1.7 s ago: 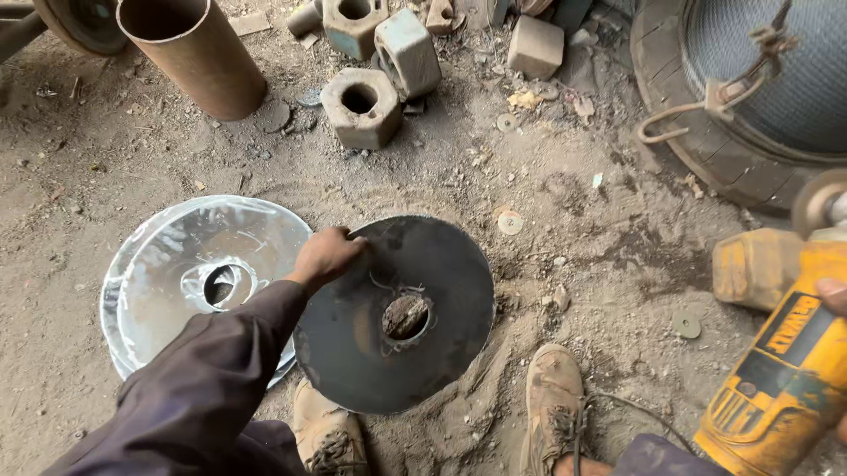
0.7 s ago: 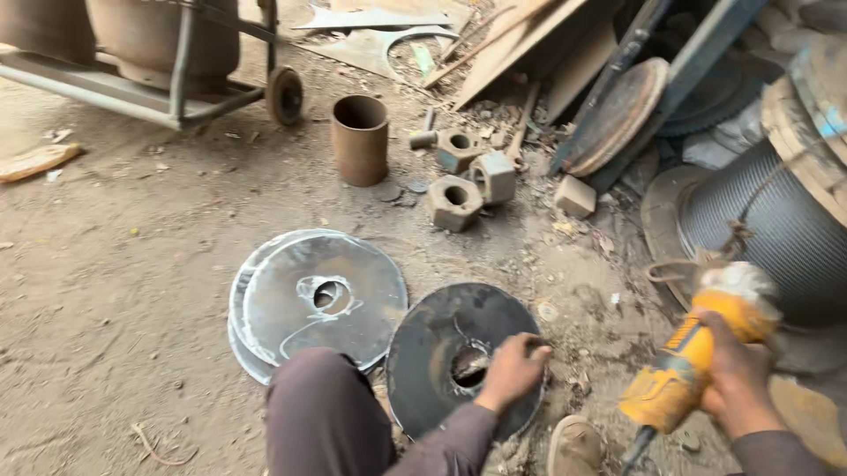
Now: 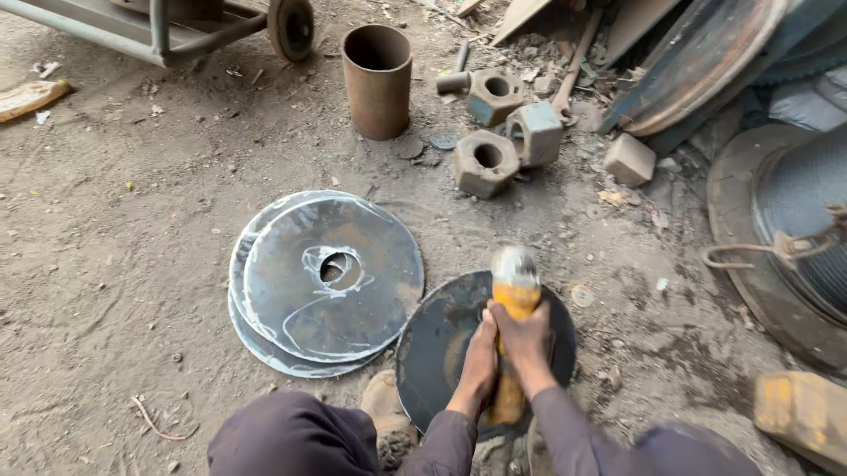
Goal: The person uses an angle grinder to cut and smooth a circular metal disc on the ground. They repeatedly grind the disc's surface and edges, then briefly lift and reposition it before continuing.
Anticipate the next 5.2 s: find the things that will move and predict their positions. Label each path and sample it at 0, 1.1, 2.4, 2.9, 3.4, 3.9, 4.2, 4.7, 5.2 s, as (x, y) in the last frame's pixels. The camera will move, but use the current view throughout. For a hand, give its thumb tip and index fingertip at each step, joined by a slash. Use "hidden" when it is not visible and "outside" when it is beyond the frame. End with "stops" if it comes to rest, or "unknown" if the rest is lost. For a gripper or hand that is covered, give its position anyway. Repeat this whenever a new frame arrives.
yellow angle grinder: (512, 324) (517, 328) (510, 336) (506, 337) (506, 337) (497, 332) (497, 337) (506, 337) (507, 340)
left hand: (487, 297)/(515, 299) (547, 301)/(544, 295) (534, 309)/(523, 306) (534, 312)/(509, 305) (528, 311)/(516, 301) (513, 306)/(504, 300) (516, 301)/(511, 302) (520, 294)/(515, 296) (524, 302)/(526, 300)
right hand: (491, 304)/(527, 301) (503, 317)/(536, 313) (526, 315)/(523, 319) (528, 317)/(519, 321) (491, 332)/(522, 324) (477, 331)/(510, 313) (495, 318)/(513, 315) (493, 321)/(523, 314) (485, 327)/(523, 320)

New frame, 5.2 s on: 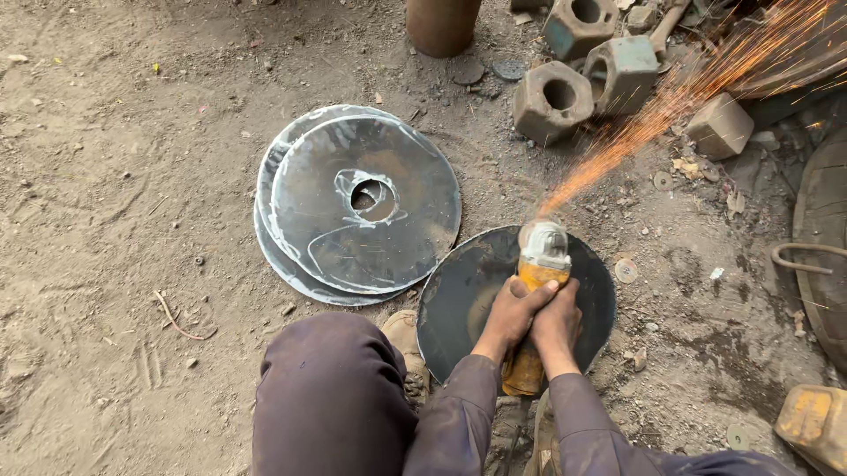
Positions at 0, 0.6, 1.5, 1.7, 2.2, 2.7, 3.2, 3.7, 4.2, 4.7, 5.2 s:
yellow angle grinder: (537, 301) (539, 295) (527, 291) (519, 286) (529, 295) (539, 298) (532, 297) (521, 298) (514, 292) (523, 292) (520, 289)
left hand: (572, 266)/(572, 264) (573, 258)/(570, 261) (546, 253)/(538, 257) (536, 248)/(529, 255) (549, 255)/(535, 267) (565, 260)/(554, 262) (552, 260)/(541, 262) (534, 266)/(528, 268) (524, 260)/(522, 261) (535, 259)/(527, 260) (531, 256)/(526, 258)
right hand: (513, 283)/(555, 283) (517, 275)/(559, 278) (519, 273)/(543, 268) (512, 272)/(535, 267) (529, 271)/(549, 271) (519, 284)/(559, 282) (510, 283)/(549, 279) (497, 288)/(535, 274) (494, 285)/(530, 271) (506, 285)/(541, 272) (518, 273)/(537, 265)

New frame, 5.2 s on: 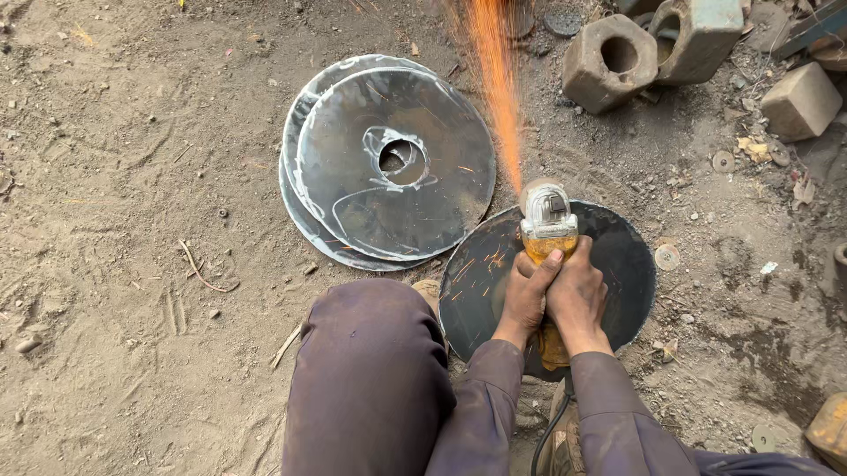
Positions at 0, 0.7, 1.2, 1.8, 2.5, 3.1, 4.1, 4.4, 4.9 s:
yellow angle grinder: (551, 267) (539, 270) (538, 273) (535, 273) (539, 279) (537, 272) (535, 275) (533, 280) (526, 281)
left hand: (569, 231)/(561, 234) (555, 239)/(564, 236) (553, 244)/(548, 245) (545, 246)/(541, 244) (550, 251)/(544, 253) (542, 248)/(541, 247) (544, 248)/(542, 243) (542, 253)/(544, 246) (535, 252)/(536, 240)
right hand: (549, 250)/(570, 243) (528, 255)/(555, 244) (523, 255)/(555, 242) (514, 258)/(552, 241) (534, 267)/(560, 255) (516, 258)/(556, 244) (532, 261)/(556, 249) (515, 276)/(552, 254) (519, 264)/(549, 247)

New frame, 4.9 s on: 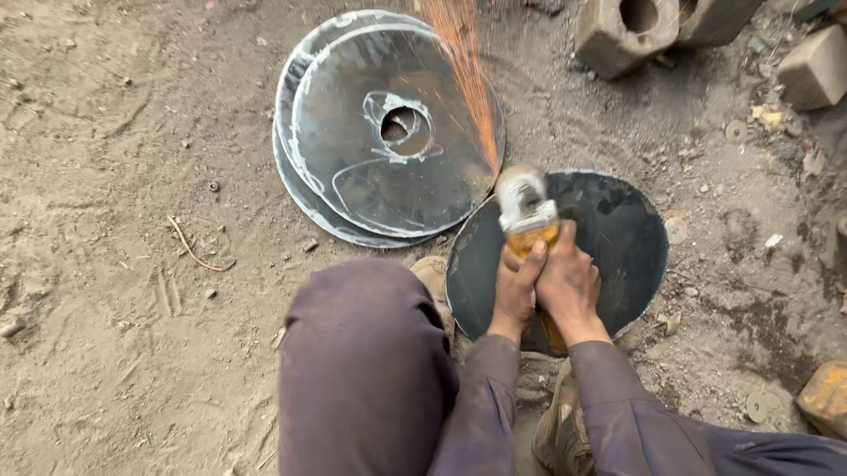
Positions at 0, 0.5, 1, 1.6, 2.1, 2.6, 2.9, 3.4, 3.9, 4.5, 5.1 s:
yellow angle grinder: (536, 257) (542, 251) (543, 253) (632, 268) outside outside outside outside outside outside outside
dark metal disc with center hole: (557, 262) (557, 262) (557, 262) (557, 262) (557, 262) (532, 268) (522, 266) (547, 306) (521, 373) (552, 390) (579, 320)
left hand: (549, 226)/(548, 214) (561, 220)/(554, 210) (569, 222)/(562, 212) (684, 261)/(646, 230) (761, 293)/(774, 265) (550, 172)/(531, 138) (575, 166)/(545, 156) (594, 254)/(567, 227) (561, 366)/(511, 379) (562, 385)/(515, 387) (621, 329)/(592, 285)
right hand: (527, 239)/(558, 221) (516, 242)/(561, 229) (531, 243)/(558, 232) (624, 247)/(656, 255) outside outside outside outside outside outside outside

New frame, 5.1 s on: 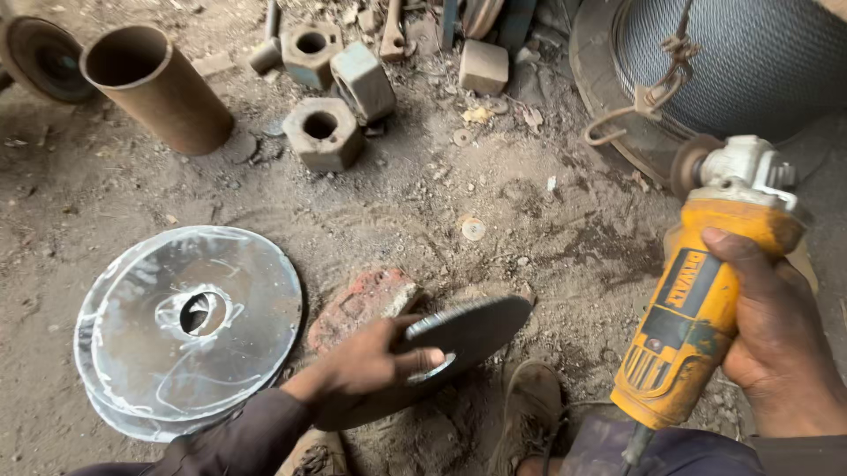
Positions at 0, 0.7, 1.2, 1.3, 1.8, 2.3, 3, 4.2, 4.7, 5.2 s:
yellow angle grinder: (701, 284) (729, 285) (674, 262) (666, 259) (539, 256) (393, 288) (390, 299) stops
dark metal disc with center hole: (426, 362) (387, 326) stops
left hand: (438, 355)/(422, 325) (352, 246)/(343, 241) (341, 240)/(337, 230) (342, 227)/(338, 215) (499, 268)/(503, 238) (375, 262)/(373, 263) (369, 273)/(375, 264) (369, 277)/(373, 271) (372, 279)/(374, 270) (376, 282)/(377, 276)
right hand: (715, 241)/(704, 229) (748, 242)/(741, 229) (674, 223)/(679, 203) (667, 220)/(669, 211) (529, 217)/(539, 205) (401, 265)/(413, 257) (390, 287)/(417, 270) (378, 302)/(408, 271) (379, 303)/(410, 270) (372, 305)/(406, 274)

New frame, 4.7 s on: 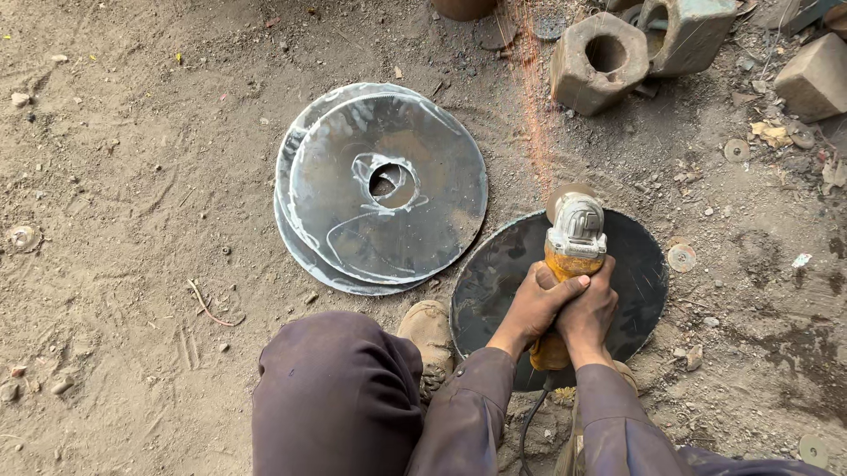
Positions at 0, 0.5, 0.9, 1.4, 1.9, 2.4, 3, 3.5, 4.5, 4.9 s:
yellow angle grinder: (566, 275) (565, 280) (559, 283) (563, 283) (556, 281) (560, 293) (560, 280) stops
left hand: (606, 259)/(586, 243) (605, 263)/(583, 250) (598, 261)/(571, 253) (609, 257)/(582, 242) (588, 254)/(568, 236) (591, 264)/(564, 244) (590, 246)/(570, 240) (597, 251)/(569, 243) (578, 241)/(562, 237) (586, 242)/(568, 249)
right hand: (542, 269)/(590, 256) (537, 267)/(585, 258) (529, 273)/(577, 257) (540, 260)/(586, 253) (532, 266)/(579, 252) (545, 275)/(583, 262) (565, 252)/(589, 250) (563, 260)/(594, 256) (551, 262)/(586, 255) (556, 265)/(592, 258)

